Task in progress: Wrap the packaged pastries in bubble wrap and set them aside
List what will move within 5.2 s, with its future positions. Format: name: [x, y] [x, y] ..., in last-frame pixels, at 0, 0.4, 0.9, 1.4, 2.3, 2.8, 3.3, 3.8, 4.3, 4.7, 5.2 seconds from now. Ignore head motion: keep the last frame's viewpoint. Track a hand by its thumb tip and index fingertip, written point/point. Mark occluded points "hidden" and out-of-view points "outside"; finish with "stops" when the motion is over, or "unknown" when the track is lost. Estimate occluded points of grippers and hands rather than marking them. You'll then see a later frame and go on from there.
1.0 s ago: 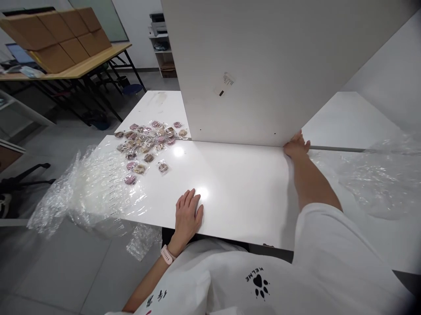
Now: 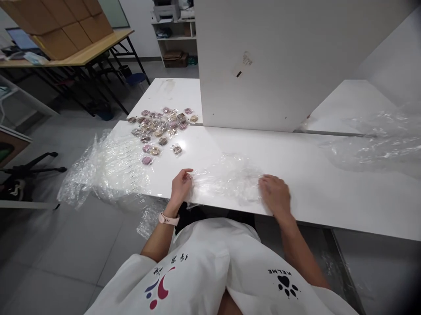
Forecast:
clear bubble wrap sheet: [227, 179] [216, 168] [215, 174] [214, 178] [224, 182] [249, 178] [248, 174] [235, 183] [235, 183] [233, 186] [200, 92]
packaged brown pastry: [177, 150] [182, 153] [188, 157] hidden hidden [221, 169] [221, 165] [221, 169] [221, 169] [215, 171] [224, 92]
packaged tan pastry: [155, 151] [155, 151] [155, 151] [154, 149] hidden hidden [217, 166] [215, 169] [215, 156] [216, 139] [217, 103]
left hand: [191, 179]/[193, 171] [186, 147]/[190, 149] [193, 165]/[192, 156] [162, 151]/[158, 147] [163, 149]/[166, 143] [221, 169]/[222, 164] [220, 165]/[220, 149] [213, 168]/[214, 155] [210, 171]/[209, 178] [207, 174]/[210, 179] [261, 204]/[267, 199]
right hand: [261, 182]/[258, 181] [240, 186]/[240, 175] [245, 183]/[245, 175] [243, 182]/[246, 176] [241, 171]/[236, 173] [274, 159]/[279, 161] [273, 150]/[279, 153] [229, 203]/[228, 202] [227, 158]/[229, 159] [215, 179]/[215, 172] [221, 92]/[229, 83]

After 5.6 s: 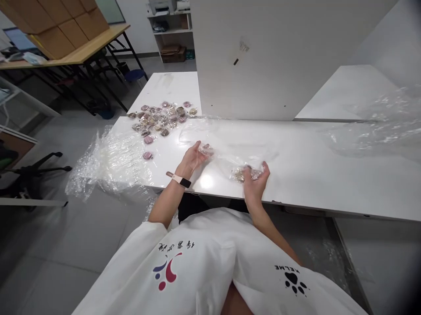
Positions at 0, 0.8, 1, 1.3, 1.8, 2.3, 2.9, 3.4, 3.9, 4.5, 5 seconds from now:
clear bubble wrap sheet: [227, 153] [239, 161] [238, 165] [247, 168] [253, 156] [258, 161] [243, 153] [339, 91] hidden hidden hidden
clear bubble wrap sheet: hidden hidden hidden hidden hidden hidden hidden hidden hidden [275, 162] [238, 168]
pile of clear wrap sheets: [378, 127] [378, 127] [378, 127] [378, 127] [378, 127] [378, 127] [378, 127] [378, 127] [378, 127] [378, 127] [379, 145]
left hand: [202, 137]/[205, 141] [253, 188]/[258, 178] [253, 199]/[257, 179] [248, 192]/[255, 178] [251, 161]/[251, 153] [254, 163]/[252, 161] [238, 149]/[236, 143] [209, 173]/[208, 161] [209, 172]/[208, 161] [229, 170]/[225, 158] [190, 167]/[192, 162]
right hand: [247, 167]/[259, 161] [246, 175]/[245, 170] [253, 182]/[252, 169] [262, 190]/[260, 178] [252, 164]/[257, 159] [265, 165]/[266, 160] [249, 158]/[246, 148] [328, 107]/[346, 97] [311, 132]/[324, 119] [233, 182]/[227, 176] unknown

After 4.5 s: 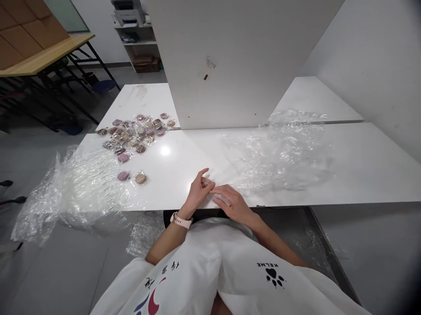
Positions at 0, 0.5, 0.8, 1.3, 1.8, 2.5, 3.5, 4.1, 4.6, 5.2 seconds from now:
clear bubble wrap sheet: [253, 171] [221, 178] [217, 175] [216, 187] [215, 174] [226, 159] [242, 153] [212, 169] [208, 173] [203, 176]
packaged yellow pastry: [140, 179] [140, 179] [140, 179] [140, 179] [140, 179] [157, 172] [182, 174] [143, 156] [190, 156] [186, 150]
pile of clear wrap sheets: [289, 151] [293, 154] [299, 159] stops
left hand: [212, 183]/[208, 171] [173, 185]/[175, 178] [168, 178]/[167, 180] [166, 179]/[169, 177] [172, 142]/[170, 134] [160, 167]/[145, 159] [185, 178]/[184, 169] [164, 157]/[159, 151] [193, 157]/[193, 154] [188, 151]/[188, 148]

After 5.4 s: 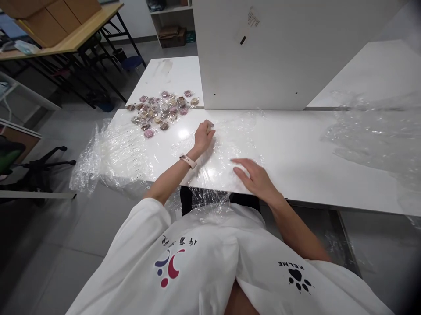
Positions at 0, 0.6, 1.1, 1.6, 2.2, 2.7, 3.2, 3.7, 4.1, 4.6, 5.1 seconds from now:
clear bubble wrap sheet: [220, 159] [220, 155] [223, 157] [228, 160] [245, 152] [251, 154] [237, 147] [237, 143] [239, 151] [242, 156] [251, 153]
packaged yellow pastry: [210, 128] [227, 173] [228, 175] [228, 175] hidden hidden hidden hidden hidden hidden hidden
left hand: [215, 131]/[216, 128] [224, 174]/[236, 164] [208, 211]/[212, 203] [196, 207]/[200, 211] [264, 180]/[270, 182] [232, 172]/[246, 167] [237, 188]/[233, 155] [215, 168]/[221, 162] [221, 168]/[216, 158] [210, 172]/[219, 159] [241, 165]/[235, 167]
right hand: [234, 171]/[227, 165] [260, 166]/[255, 155] [263, 178]/[260, 181] [268, 185]/[268, 187] [273, 189]/[271, 187] [228, 191]/[225, 175] [238, 166]/[237, 170] [213, 150]/[213, 149] [227, 166]/[226, 163] [217, 157]/[222, 160] [274, 176]/[269, 176]

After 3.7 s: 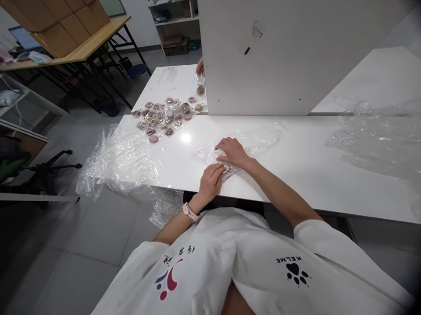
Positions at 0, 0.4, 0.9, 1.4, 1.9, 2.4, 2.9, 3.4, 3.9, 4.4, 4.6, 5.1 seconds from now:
clear bubble wrap sheet: [242, 149] [245, 157] [248, 162] [257, 160] [264, 157] [261, 168] [262, 171] [272, 210] [278, 178] [341, 88] hidden hidden
left hand: [221, 174]/[227, 168] [226, 174]/[222, 164] [215, 178]/[225, 165] [247, 171]/[240, 173] [262, 157]/[259, 152] [264, 170]/[256, 157] [264, 180]/[258, 162] [265, 214]/[260, 211] [269, 175]/[265, 176] [234, 175]/[231, 160] [217, 171]/[203, 155] [198, 144]/[184, 135]
right hand: [218, 156]/[218, 154] [232, 172]/[231, 169] [222, 163]/[228, 166] [281, 183]/[276, 182] [251, 175]/[248, 166] [267, 169]/[260, 169] [299, 169]/[288, 167] [267, 193]/[262, 196] [289, 176]/[283, 168] [339, 87]/[342, 84] [322, 116]/[328, 105] [300, 154]/[292, 157]

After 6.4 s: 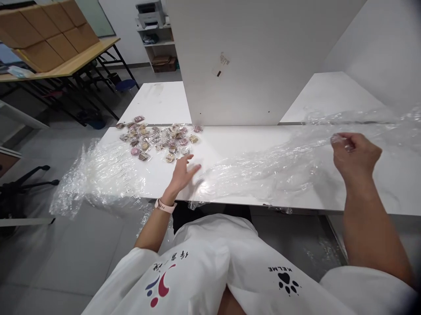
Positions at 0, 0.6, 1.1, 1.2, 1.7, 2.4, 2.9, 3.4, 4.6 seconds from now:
pile of clear wrap sheets: [368, 127] [368, 127] [368, 127] [351, 128] [336, 130] [336, 124] [337, 122] stops
clear bubble wrap sheet: [266, 171] [247, 176] [242, 181] [244, 180] [242, 182] [244, 177] [240, 178] stops
pair of packaged pastries: [172, 155] [172, 155] [172, 155] [172, 155] [172, 155] [172, 155] [168, 148] [173, 148] [219, 168]
left hand: [200, 168]/[196, 160] [180, 176]/[182, 171] [214, 202]/[213, 179] [216, 204]/[218, 182] [215, 204]/[218, 183] [214, 189]/[216, 177] [182, 154]/[181, 147] [175, 152]/[178, 148] [220, 170]/[220, 168]
right hand: [332, 142]/[336, 135] [289, 156]/[291, 144] [337, 133]/[342, 126] [304, 133]/[304, 134] [246, 175]/[250, 177] [292, 134]/[295, 131] unknown

